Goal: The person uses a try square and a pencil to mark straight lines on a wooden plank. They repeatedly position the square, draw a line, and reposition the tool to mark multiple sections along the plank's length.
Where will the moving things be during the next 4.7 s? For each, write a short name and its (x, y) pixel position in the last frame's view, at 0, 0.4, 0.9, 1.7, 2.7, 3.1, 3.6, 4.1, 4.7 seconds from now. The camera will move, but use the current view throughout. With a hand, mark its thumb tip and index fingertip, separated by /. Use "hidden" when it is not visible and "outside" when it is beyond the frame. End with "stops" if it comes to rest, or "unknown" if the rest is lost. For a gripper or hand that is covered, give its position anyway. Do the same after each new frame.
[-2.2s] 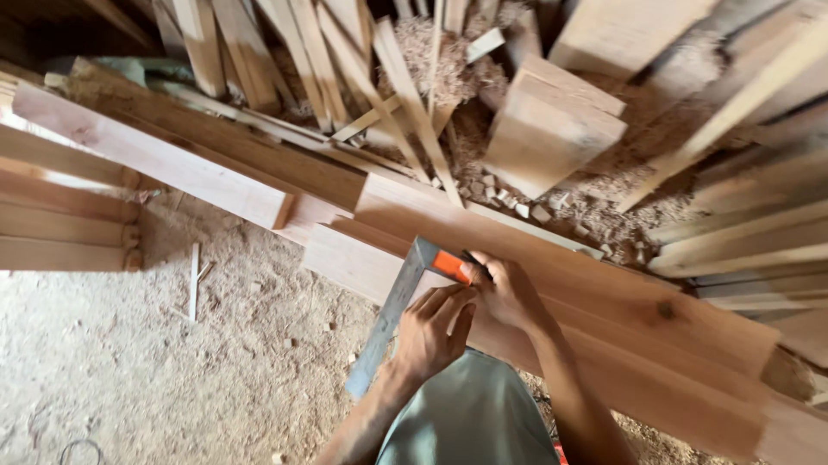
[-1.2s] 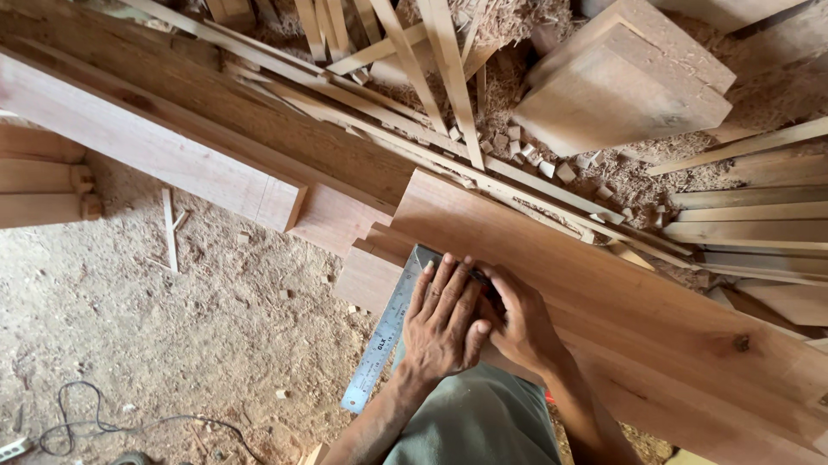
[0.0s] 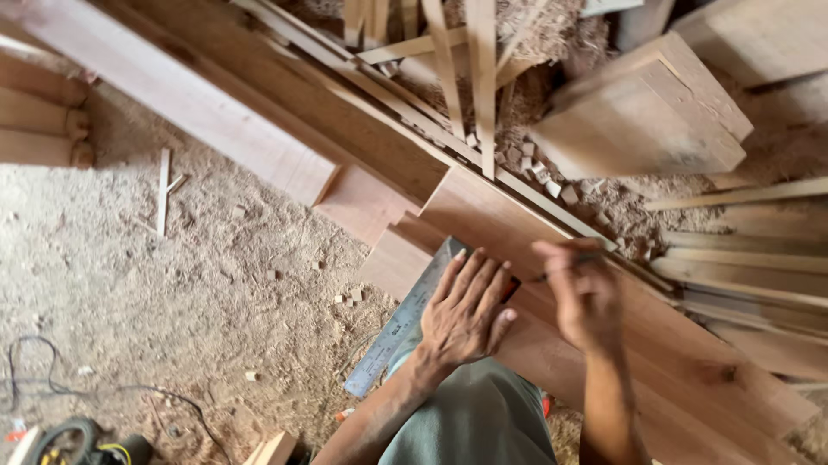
steel try square with orange handle: (420, 287) (389, 322) (418, 273) (441, 270) (815, 390) (797, 439) outside outside outside
black pencil: (569, 264) (387, 298) (451, 290) (537, 279) outside outside outside outside hidden
planed wooden plank: (556, 362) (556, 362) (556, 362) (556, 362) (573, 372) (567, 359) (593, 307) (618, 362) (583, 430)
left hand: (515, 308)/(504, 263) (423, 263)/(410, 270) (492, 288)/(487, 261) (518, 358)/(528, 334) (579, 373)/(632, 369) (568, 342)/(591, 313) (604, 266)/(600, 253) (601, 330)/(626, 285) (593, 387)/(592, 325)
right hand: (552, 261)/(539, 252) (367, 307)/(376, 296) (344, 343)/(347, 336) (518, 278)/(513, 270) outside/(800, 450) outside outside outside outside

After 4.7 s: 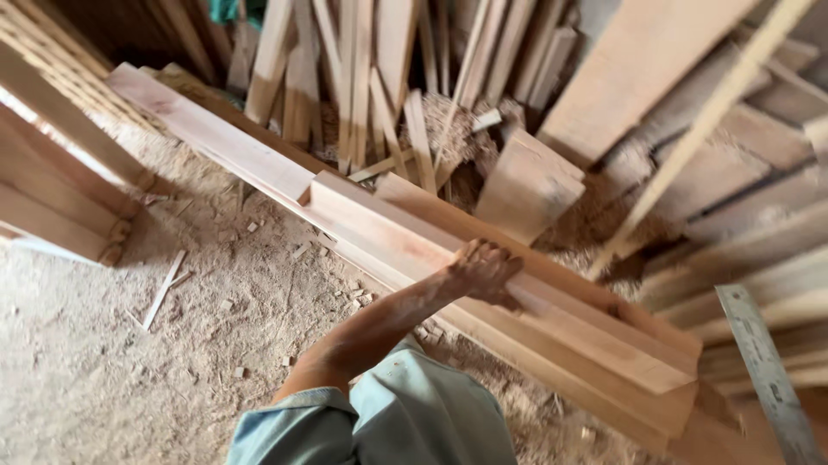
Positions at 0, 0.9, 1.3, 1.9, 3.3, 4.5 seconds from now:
steel try square with orange handle: (774, 387) (693, 269) (663, 226) (649, 286) (631, 347) (632, 342)
black pencil: hidden hidden hidden (671, 368) (613, 406) (697, 416)
planed wooden plank: (485, 271) (299, 184) (246, 151) (254, 145) stops
left hand: (518, 308)/(512, 263) (329, 228)/(345, 181) (280, 183)/(295, 147) (504, 283)/(513, 264) (581, 390)/(620, 369) (569, 385)/(613, 368)

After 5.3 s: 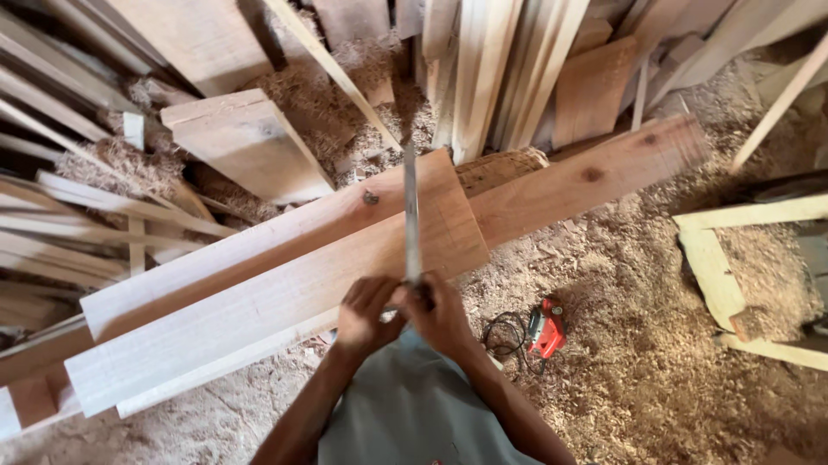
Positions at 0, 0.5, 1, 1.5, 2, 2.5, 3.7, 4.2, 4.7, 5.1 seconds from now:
steel try square with orange handle: (413, 232) (221, 335) (205, 362) (181, 395) (191, 396) (190, 399) (207, 390) (195, 376) (316, 277) (331, 275)
black pencil: (399, 292) (312, 340) (281, 368) (250, 382) (261, 376) (262, 378) (119, 359) (260, 321) (404, 282) (456, 294)
wooden plank with orange stain: (291, 294) (291, 294) (291, 294) (291, 294) (291, 294) (291, 294) (291, 294) (291, 294) (335, 284) (333, 301)
left hand: (398, 307)/(395, 282) (229, 386)/(241, 385) (233, 385)/(239, 378) (211, 415)/(222, 401) (218, 413)/(231, 402) (219, 416)/(232, 405) (230, 404)/(245, 401) (230, 398)/(234, 392) (345, 322)/(317, 296) (337, 315)/(315, 276)
right hand: (404, 292)/(412, 289) (318, 348)/(316, 335) (269, 386)/(272, 371) (249, 399)/(249, 384) (263, 389)/(261, 370) (263, 391)/(263, 372) (137, 390)/(158, 375) (222, 319)/(236, 323) (386, 281)/(395, 279) (443, 287)/(444, 290)

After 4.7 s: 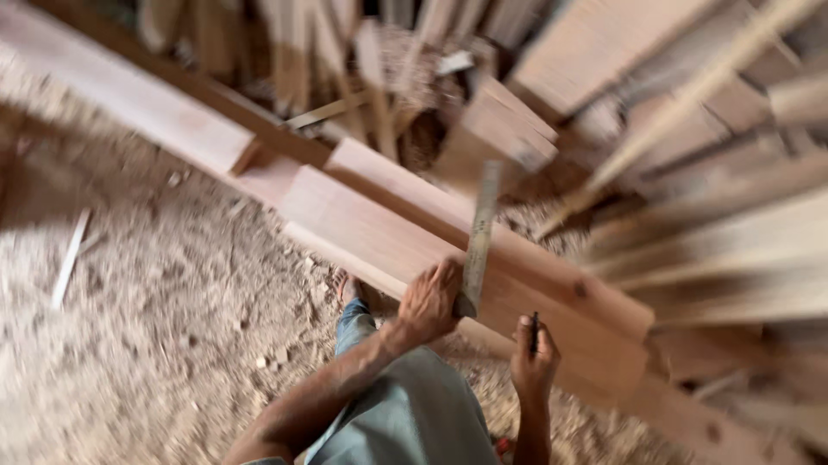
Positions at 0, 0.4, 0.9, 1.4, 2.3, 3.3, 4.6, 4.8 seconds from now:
steel try square with orange handle: (475, 262) (482, 271) (492, 225) (491, 209) (498, 214) (498, 268) (578, 341) (584, 336)
black pencil: (534, 333) (567, 382) (592, 400) (560, 338) (546, 347) (588, 435) (618, 369) (615, 363)
wooden plank with orange stain: (453, 271) (426, 277) (428, 244) (439, 253) (454, 247) (434, 286) (426, 289) (427, 290)
left hand: (459, 311)/(460, 275) (453, 299)/(477, 262) (472, 274)/(462, 245) (475, 256)/(472, 234) (471, 259)/(475, 233) (464, 310)/(477, 293) (573, 322)/(574, 292) (578, 320)/(580, 291)
right hand: (526, 319)/(523, 322) (566, 369)/(557, 369) (590, 376)/(581, 368) (564, 313)/(571, 309) (546, 334)/(544, 334) (609, 417)/(618, 412) (613, 350)/(629, 345) (610, 347)/(622, 340)

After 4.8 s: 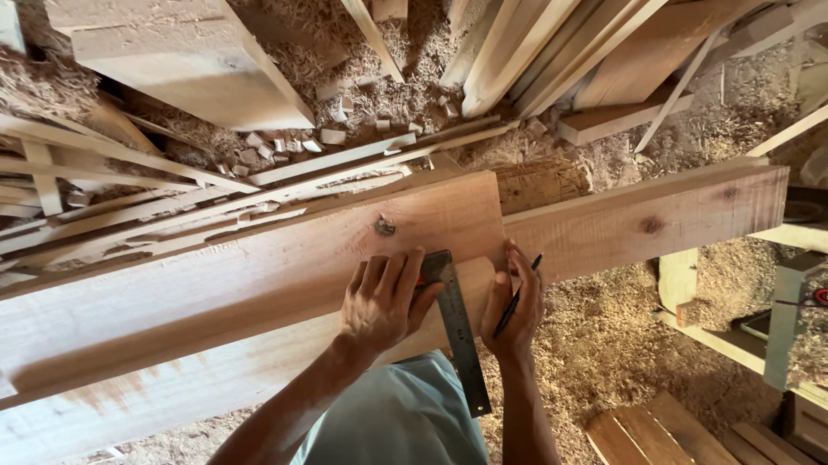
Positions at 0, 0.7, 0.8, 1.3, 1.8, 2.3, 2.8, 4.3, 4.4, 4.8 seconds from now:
steel try square with orange handle: (453, 313) (455, 305) (455, 305) (459, 305) (460, 316) (414, 282) (209, 402) (32, 421) (32, 424) (52, 421)
black pencil: (517, 297) (519, 293) (521, 294) (510, 309) hidden hidden hidden hidden hidden (20, 317)
left hand: (440, 287)/(418, 249) (440, 280)/(420, 246) (441, 280)/(421, 246) (444, 280)/(425, 248) (445, 288)/(423, 252) (395, 289)/(375, 274) (283, 378)/(259, 355) (79, 394)/(74, 359) (81, 391)/(69, 361) (103, 384)/(72, 364)
right hand: (503, 277)/(515, 253) (506, 272)/(517, 248) (509, 275)/(523, 250) (491, 290)/(489, 283) (482, 314)/(486, 319) (546, 350)/(530, 342) (289, 371)/(279, 337) (136, 355)/(127, 333) (138, 355)/(130, 335) (9, 348)/(36, 341)

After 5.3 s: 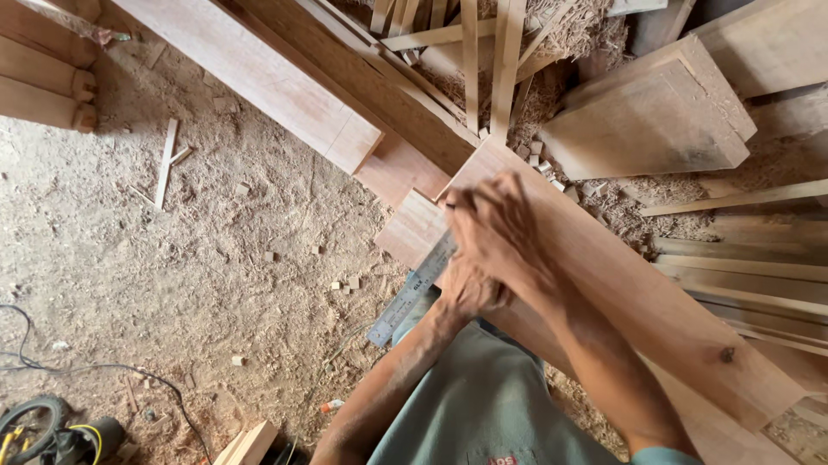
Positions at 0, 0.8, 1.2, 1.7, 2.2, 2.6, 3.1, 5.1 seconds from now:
steel try square with orange handle: (422, 278) (434, 260) (453, 254) (455, 245) (444, 240) (438, 242) (438, 244) outside
left hand: (509, 248)/(505, 235) (500, 266)/(491, 230) (502, 267)/(493, 230) (507, 263)/(503, 229) (506, 260)/(500, 227) (506, 260)/(499, 228) (506, 261)/(502, 227) (499, 398)/(532, 384)
right hand: (441, 226)/(444, 232) (537, 243)/(539, 236) (486, 257)/(495, 233) (498, 254)/(507, 225) (494, 253)/(505, 222) (495, 252)/(502, 226) (534, 221)/(525, 219) outside

